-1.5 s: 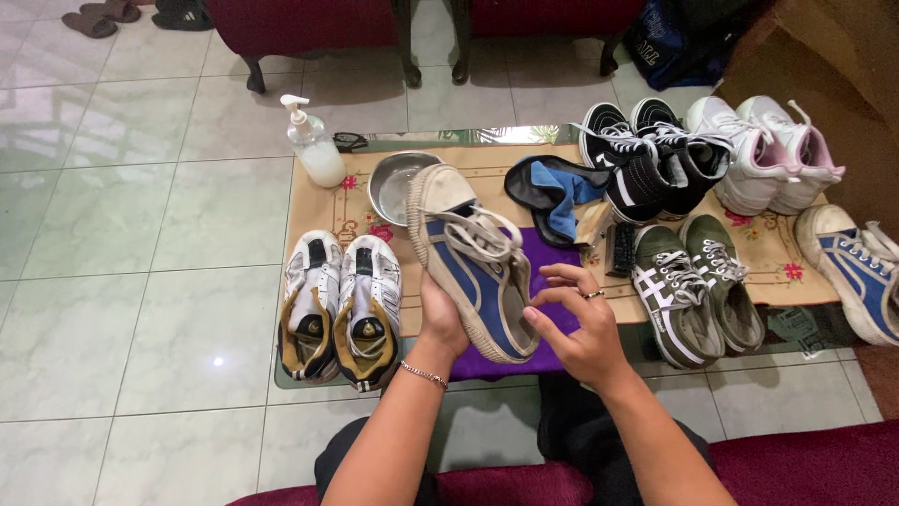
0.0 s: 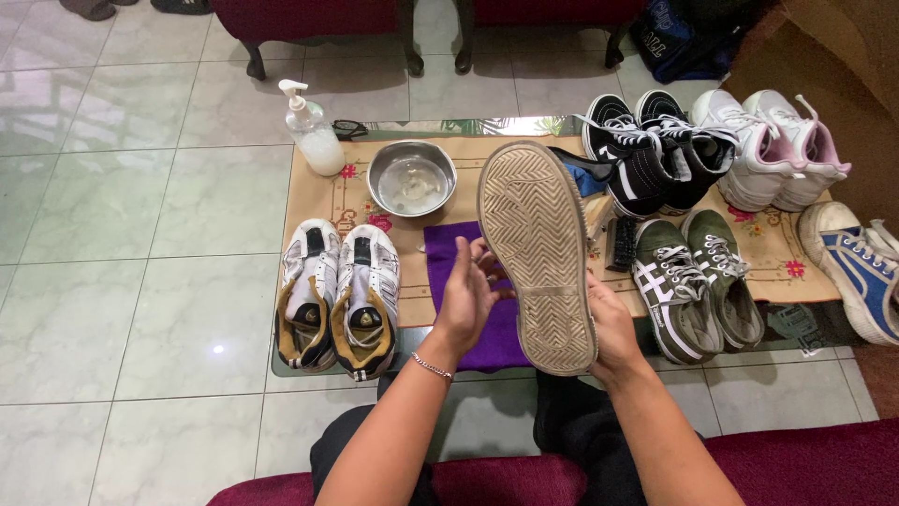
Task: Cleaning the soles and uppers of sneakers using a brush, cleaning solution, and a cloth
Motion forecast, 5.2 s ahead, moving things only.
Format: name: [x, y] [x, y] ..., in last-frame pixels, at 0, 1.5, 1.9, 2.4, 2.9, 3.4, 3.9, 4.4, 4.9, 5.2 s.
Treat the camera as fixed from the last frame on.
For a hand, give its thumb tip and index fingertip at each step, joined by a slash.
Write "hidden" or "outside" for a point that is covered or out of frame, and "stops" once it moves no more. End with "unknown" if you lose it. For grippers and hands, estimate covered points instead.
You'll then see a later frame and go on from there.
blue and cream sneaker: [539, 257] [488, 282] [507, 300] [528, 368] [531, 380] [527, 364] [511, 295] [530, 310] [517, 323] [516, 323]
wooden scrub brush: [597, 214] [592, 228] [566, 141] [408, 178] [404, 178] [398, 175] [413, 104] [548, 190] [506, 251] [521, 250]
left hand: [457, 240]/[506, 236] [449, 222]/[499, 220] [490, 243]/[520, 251] [488, 252]/[518, 257] [488, 251]/[519, 256] [495, 248]/[526, 252] [476, 239]/[514, 240] [505, 240]/[557, 258] [500, 249]/[548, 270] [502, 251]/[548, 268]
right hand: [574, 280]/[551, 271] [587, 239]/[606, 217] [552, 170]/[585, 136] [404, 193]/[423, 158] [400, 196]/[417, 168] [396, 190]/[416, 166] [408, 142]/[432, 103] [528, 233]/[561, 197] [503, 286]/[524, 237] [507, 289]/[528, 240]

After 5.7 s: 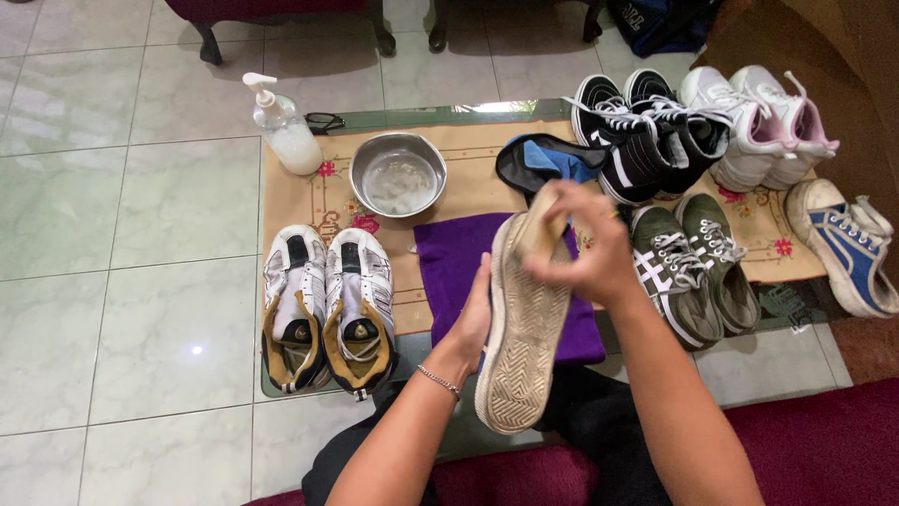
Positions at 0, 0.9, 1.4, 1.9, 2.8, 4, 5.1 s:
blue and cream sneaker: [524, 323] [508, 307] [505, 326] [521, 327] [497, 322] [481, 301] [426, 268]
wooden scrub brush: [542, 225] [540, 232] [515, 267] [554, 203] [521, 277] [505, 256] [474, 347]
left hand: [498, 253]/[546, 268] [471, 236]/[522, 245] [497, 240]/[534, 262] [512, 248]/[540, 262] [477, 238]/[519, 250] [448, 237]/[503, 237] [381, 225]/[434, 215]
right hand: [524, 274]/[547, 224] [514, 273]/[548, 225] [507, 307]/[528, 241] [528, 252]/[556, 204] [507, 313]/[523, 250] [494, 296]/[510, 238] [481, 407]/[476, 340]

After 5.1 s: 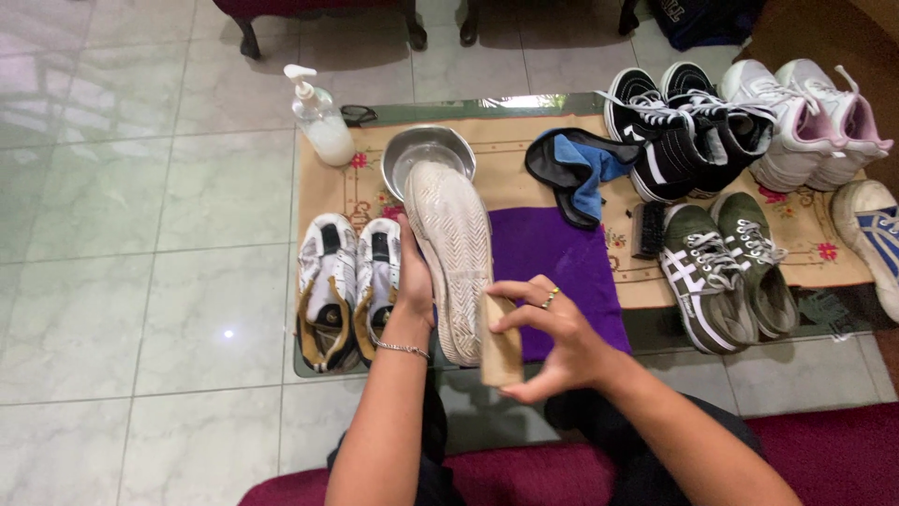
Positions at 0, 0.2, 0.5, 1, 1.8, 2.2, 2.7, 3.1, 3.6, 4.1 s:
blue and cream sneaker: [454, 260] [490, 279] [553, 316] [548, 336] [513, 265] [499, 255] [517, 261] [503, 256] [506, 259] [497, 258]
wooden scrub brush: [500, 339] [581, 251] [496, 138] [420, 179] [524, 283] [525, 321] [551, 281] [544, 270] [530, 266] [563, 269]
left hand: [412, 216]/[464, 208] [446, 221]/[498, 222] [528, 247]/[554, 277] [507, 241]/[538, 265] [474, 214]/[537, 217] [451, 211]/[516, 207] [470, 207]/[535, 205] [442, 219]/[494, 198] [462, 208]/[510, 199] [441, 208]/[492, 195]
right hand: [504, 397]/[502, 332] [575, 306]/[596, 238] [473, 173]/[497, 122] [417, 190]/[433, 166] [524, 328]/[538, 273] [523, 366]/[537, 310] [541, 330]/[565, 280] [537, 318]/[561, 272] [519, 316]/[548, 273] [552, 326]/[578, 279]

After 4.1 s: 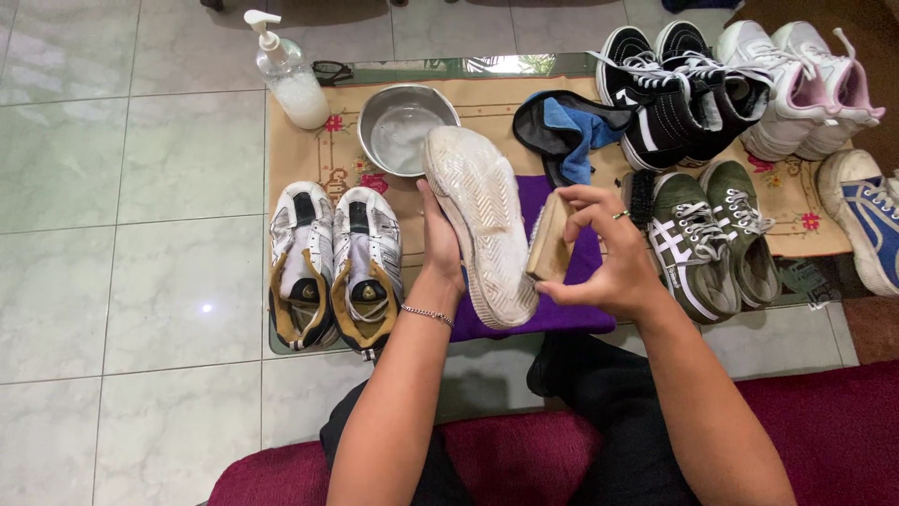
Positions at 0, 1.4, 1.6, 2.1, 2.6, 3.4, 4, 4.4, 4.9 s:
blue and cream sneaker: [480, 228] [530, 271] [544, 295] [515, 260] [474, 226] [495, 241] [469, 221] hidden hidden
wooden scrub brush: [549, 239] [518, 281] [573, 198] [579, 210] [526, 256] [521, 266] [529, 273] [547, 223] [545, 229]
left hand: [420, 174]/[475, 160] [509, 209]/[550, 230] [542, 221]/[579, 246] [494, 192]/[546, 207] [420, 180]/[476, 165] [458, 182]/[507, 189] [409, 179]/[437, 166] unknown
right hand: [537, 298]/[565, 249] [513, 327]/[545, 276] [554, 243]/[594, 202] [557, 249]/[608, 213] [514, 303]/[552, 258] [521, 321]/[550, 271] [530, 321]/[552, 267] [524, 260]/[568, 229] [527, 272]/[578, 233]

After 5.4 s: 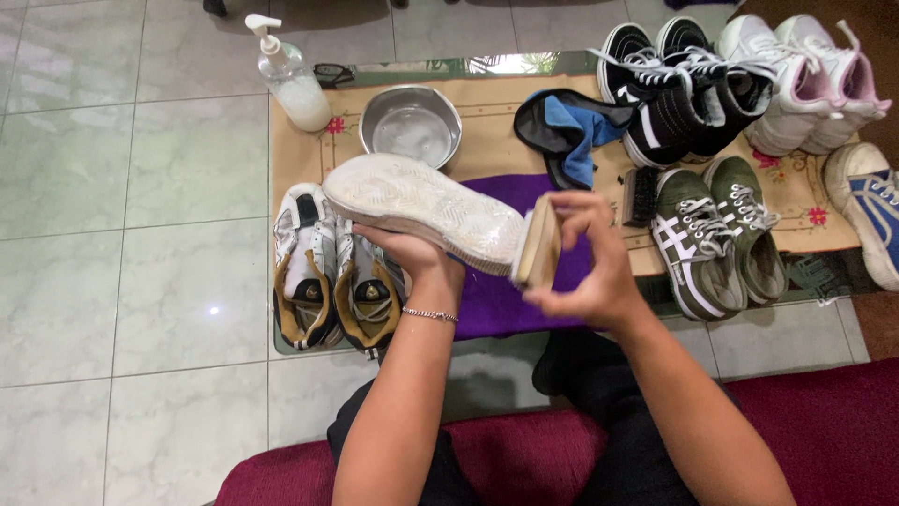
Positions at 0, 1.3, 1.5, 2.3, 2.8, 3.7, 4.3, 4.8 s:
blue and cream sneaker: hidden [441, 210] [448, 210] [456, 211] [484, 215] [533, 259] [541, 266] [556, 278]
wooden scrub brush: [537, 245] [535, 235] [543, 219] [528, 250] [520, 265] [549, 239] [551, 225] [588, 160]
right hand: [526, 288]/[575, 240] [523, 282]/[558, 237] [528, 264]/[562, 225] [518, 284]/[552, 241] [507, 300]/[549, 253] [536, 271]/[583, 231] [537, 259]/[586, 219] [559, 201]/[605, 169]

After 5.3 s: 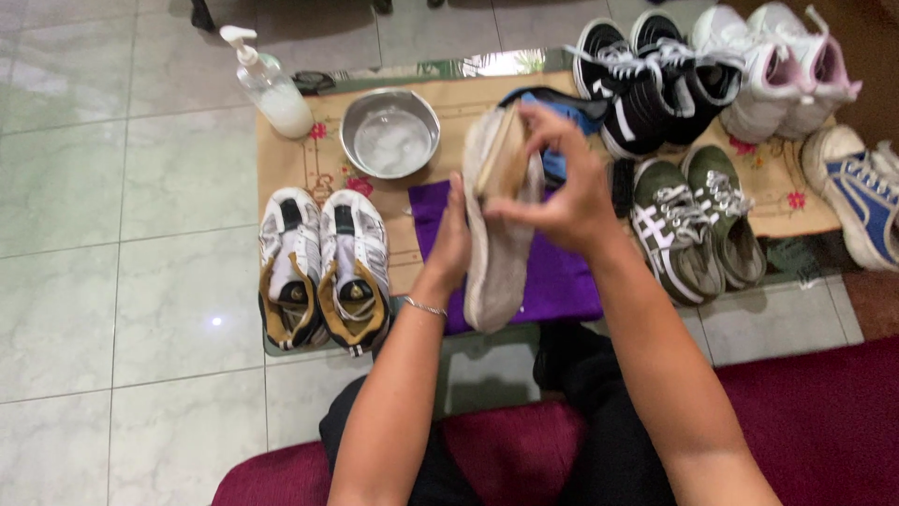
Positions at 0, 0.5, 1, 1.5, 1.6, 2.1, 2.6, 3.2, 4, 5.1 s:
blue and cream sneaker: [497, 228] [511, 241] [506, 242] [509, 237] [494, 239] [507, 242] [512, 243] [490, 233] [510, 238] [505, 238]
wooden scrub brush: [501, 156] [554, 133] [527, 159] [535, 140] [500, 207] [536, 128] [526, 135] [487, 203] [541, 110] [525, 148]
left hand: [460, 184]/[481, 169] [488, 182]/[521, 206] [491, 182]/[521, 200] [484, 173]/[521, 181] [477, 170]/[522, 181] [477, 169]/[521, 182] [474, 179]/[517, 181] [455, 167]/[503, 180] [482, 176]/[519, 190] [482, 171]/[523, 193]
right hand: [489, 207]/[532, 151] [523, 181]/[575, 138] [515, 200]/[554, 147] [511, 193]/[553, 147] [496, 246]/[525, 194] [515, 186]/[556, 148] [504, 191]/[543, 162] [485, 240]/[519, 195] [533, 106]/[571, 102] [506, 181]/[565, 144]

